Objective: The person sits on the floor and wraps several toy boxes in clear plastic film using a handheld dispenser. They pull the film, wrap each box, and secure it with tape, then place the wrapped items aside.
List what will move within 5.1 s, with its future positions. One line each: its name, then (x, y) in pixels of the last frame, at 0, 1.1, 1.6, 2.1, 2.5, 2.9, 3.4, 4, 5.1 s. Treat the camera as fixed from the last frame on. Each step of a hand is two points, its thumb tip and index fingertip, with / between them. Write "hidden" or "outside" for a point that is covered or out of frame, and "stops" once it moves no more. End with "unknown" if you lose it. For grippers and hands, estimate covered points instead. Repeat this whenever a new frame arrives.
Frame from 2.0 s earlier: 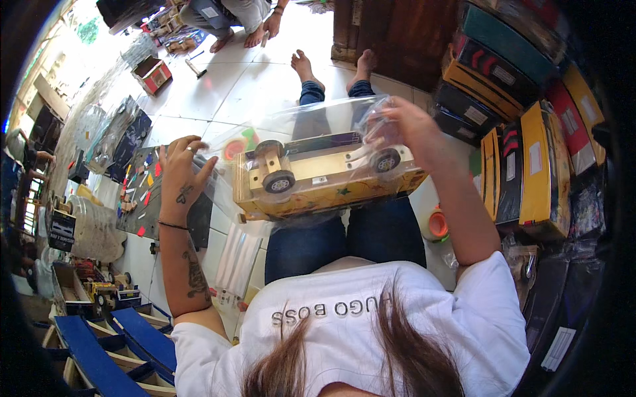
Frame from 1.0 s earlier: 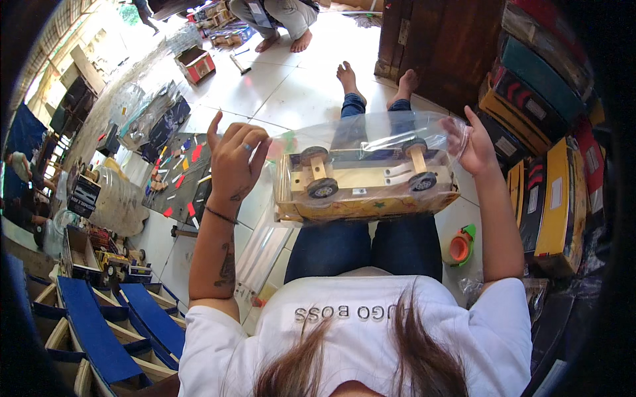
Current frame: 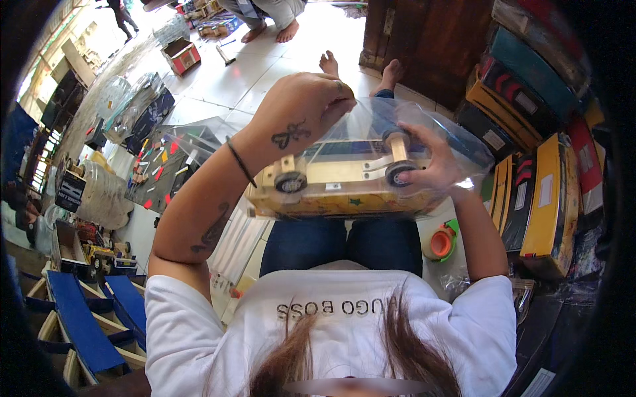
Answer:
yellow wooden toy bus: (343, 181) (362, 193) (357, 190) (346, 186) (380, 145) (403, 120) (378, 172) (366, 143) (309, 152)
clear plastic bag: (343, 159) (371, 177) (367, 167) (328, 165) (357, 120) (401, 101) (368, 164) (360, 137) (300, 149)
left hand: (345, 110)/(340, 107) (337, 107)/(327, 103) (347, 104)/(337, 100) (204, 123)/(206, 122) (204, 131)/(205, 129) (407, 138)/(372, 57) (390, 135)/(390, 133) (306, 125)/(325, 125) (236, 153)/(250, 143)
right hand: (399, 182)/(400, 124) (438, 235)/(437, 232) (500, 160)/(467, 158) (489, 131)/(480, 140) (530, 43)/(515, 51) (344, 15)/(377, 32) (309, 110)/(332, 115) (456, 102)/(452, 93) (370, 96)/(339, 78)

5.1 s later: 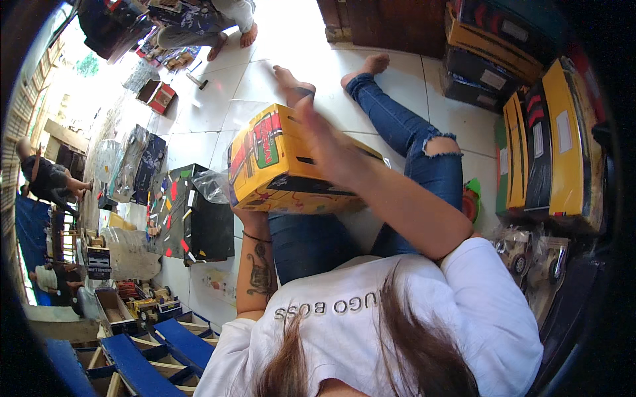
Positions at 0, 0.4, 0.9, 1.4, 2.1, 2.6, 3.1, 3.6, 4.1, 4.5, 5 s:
yellow wooden toy bus: (293, 164) (304, 169) (306, 170) (305, 171) (311, 170) (387, 159) (392, 174) (324, 195) (334, 184) (327, 197) (334, 194)
clear plastic bag: (283, 164) (294, 169) (296, 169) (293, 171) (298, 170) (405, 133) (401, 153) (312, 177) (332, 171) (322, 176) (330, 171)
left hand: (230, 181)/(240, 166) (230, 185)/(240, 168) (230, 188)/(240, 171) (236, 189)/(240, 173) (228, 171)/(242, 144) (446, 65)/(425, 27) (277, 144)/(270, 134) (176, 168)/(172, 167) (261, 144)/(255, 120) (258, 139)/(249, 138) (259, 125)/(252, 120)
right hand: (318, 98)/(288, 81) (358, 152)/(368, 142) (312, 153)/(328, 116) (303, 159)/(276, 71) (257, 135)/(249, 102) (422, 75)/(430, 40) (528, 100)/(521, 101) (517, 114)/(506, 132) (418, 175)/(391, 103) (401, 173)/(385, 105) (508, 106)/(455, 116)

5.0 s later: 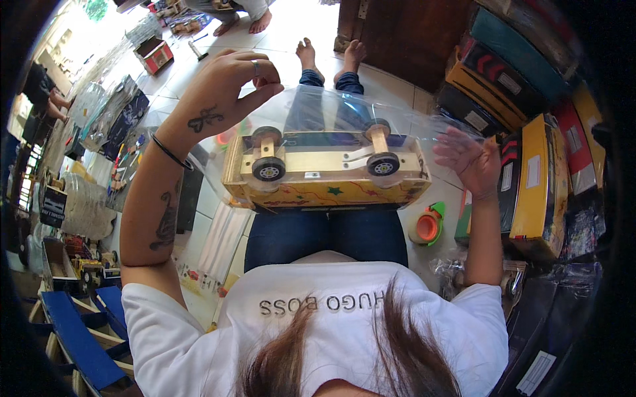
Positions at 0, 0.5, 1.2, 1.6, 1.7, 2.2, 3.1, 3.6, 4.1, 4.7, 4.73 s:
yellow wooden toy bus: (326, 173) (327, 173) (320, 172) (316, 174) (315, 174) (321, 150) (377, 163) (272, 149) (272, 145) (325, 131) (325, 130)
clear plastic bag: (328, 151) (334, 146) (327, 145) (296, 152) (297, 152) (301, 129) (355, 149) (262, 147) (264, 144) (295, 130) (296, 129)
left hand: (281, 89)/(274, 83) (278, 90)/(271, 88) (284, 91)/(275, 87) (171, 128)/(171, 118) (160, 126)/(161, 121) (137, 127)/(142, 129) (345, 108)/(353, 108) (193, 144)/(210, 132) (191, 147)/(207, 136) (232, 152)/(255, 127) (233, 152)/(253, 126)
right hand: (489, 136)/(442, 134) (488, 90)/(475, 102) (488, 106)/(459, 129) (476, 95)/(469, 97) (478, 95)/(471, 96) (494, 56)/(481, 60) (249, 94)/(280, 100) (359, 119)/(358, 104) (299, 141)/(315, 120) (372, 76)/(377, 73) (376, 69)/(383, 68)

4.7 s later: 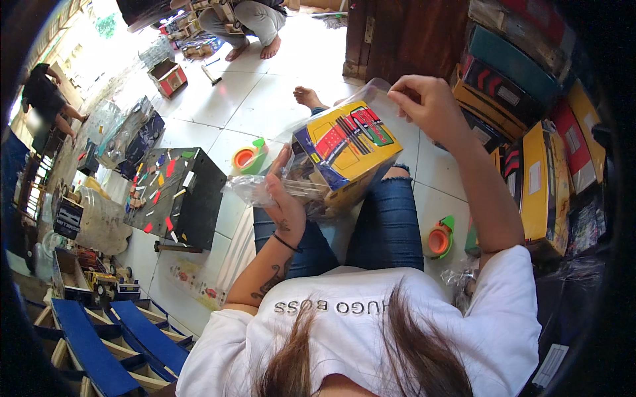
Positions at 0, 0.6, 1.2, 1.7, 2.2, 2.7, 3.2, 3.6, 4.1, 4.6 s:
yellow wooden toy bus: (344, 154) (341, 161) (331, 165) (328, 164) (333, 167) (331, 159) (322, 160) (335, 158) (336, 158) (342, 157)
clear plastic bag: (318, 154) (304, 166) (278, 177) (280, 175) (281, 177) (276, 174) (284, 170) (306, 165) (304, 164) (286, 172)
green and orange tape dispenser: (440, 238) (440, 238) (440, 238) (440, 238) (440, 238) (440, 238) (440, 238) (440, 238) (481, 163) (302, 108)
left hand: (259, 175)/(276, 151) (258, 174)/(263, 162) (368, 207)/(352, 158) (372, 195)/(344, 148) (363, 200)/(332, 151) (355, 185)/(329, 142) (345, 180)/(329, 143) (339, 181)/(324, 154) (343, 184)/(330, 153) (343, 187)/(333, 162)
right hand: (388, 98)/(393, 96) (340, 113)/(326, 107) (335, 113)/(338, 114) (353, 135)/(343, 129) (357, 132)/(340, 126) (358, 129)/(345, 125) (362, 155)/(342, 134) (450, 202)/(469, 183) (500, 163)/(491, 153) (295, 77)/(299, 68)

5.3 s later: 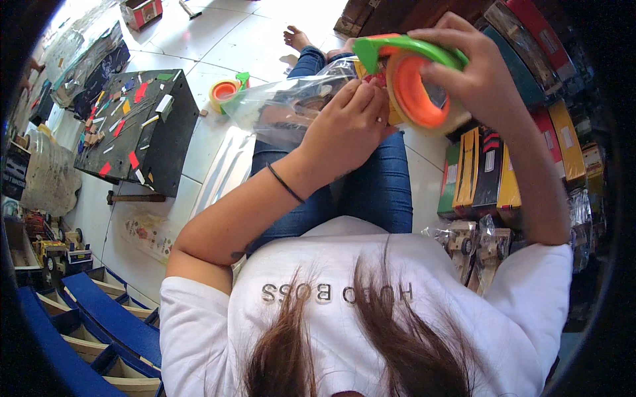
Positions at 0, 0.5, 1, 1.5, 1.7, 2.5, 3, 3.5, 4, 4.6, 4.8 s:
yellow wooden toy bus: (360, 89) (383, 97) (353, 91) (351, 94) (360, 84) (340, 139) (327, 130) (340, 130) (346, 128) (329, 129) (329, 131)
clear plastic bag: (303, 101) (342, 98) (327, 87) (337, 91) (359, 78) (338, 129) (326, 116) (338, 120) (349, 116) (327, 120) (329, 116)
green and orange tape dispenser: (415, 84) (434, 198) (430, 172) (448, 166) (448, 166) hidden hidden hidden hidden hidden hidden
left hand: (387, 127)/(381, 93) (384, 130)/(389, 90) (333, 144)/(359, 126) (242, 112)/(241, 96) (336, 49)/(320, 32) (236, 113)/(232, 131) (301, 111)/(296, 73) (324, 102)/(316, 107) (325, 112)/(320, 110) (208, 90)/(204, 86) (324, 110)/(322, 92)
right hand: (431, 71)/(415, 39) (437, 219)/(439, 179) (428, 172)/(427, 153) (355, 167)/(390, 125) (331, 151)/(373, 94) (419, 108)/(411, 102) (353, 115)/(351, 107) (340, 115)/(341, 110) (424, 102)/(425, 102) (350, 110)/(350, 109) (347, 110)/(347, 110)

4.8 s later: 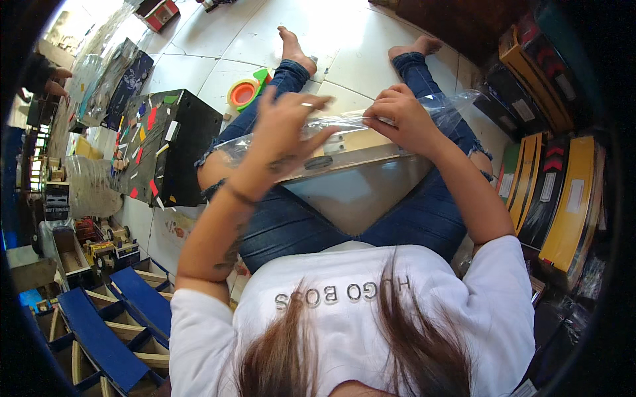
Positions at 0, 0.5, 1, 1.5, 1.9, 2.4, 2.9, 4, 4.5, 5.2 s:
yellow wooden toy bus: (343, 151) (351, 147) (360, 141) (350, 146) (344, 146) (344, 147) (357, 143) (347, 145) (353, 147) (362, 143)
clear plastic bag: (343, 131) (350, 131) (358, 129) (346, 134) (341, 133) (347, 134) (358, 128) (345, 133) (353, 134) (370, 132)
left hand: (329, 131)/(327, 106) (347, 117)/(340, 122) (347, 128)/(344, 126) (307, 146)/(301, 137) (301, 114)/(294, 98) (351, 120)/(347, 123) (352, 132)/(348, 130) (271, 126)/(269, 103) (353, 124)/(349, 125) (353, 135)/(352, 135)
right hand: (366, 123)/(367, 121) (360, 124)/(361, 116) (466, 108)/(470, 107) (361, 130)/(365, 126) (362, 126)/(363, 123) (365, 128)/(360, 112) (385, 127)/(389, 123) (366, 132)/(369, 128) (368, 133)/(365, 119) (469, 115)/(470, 111)

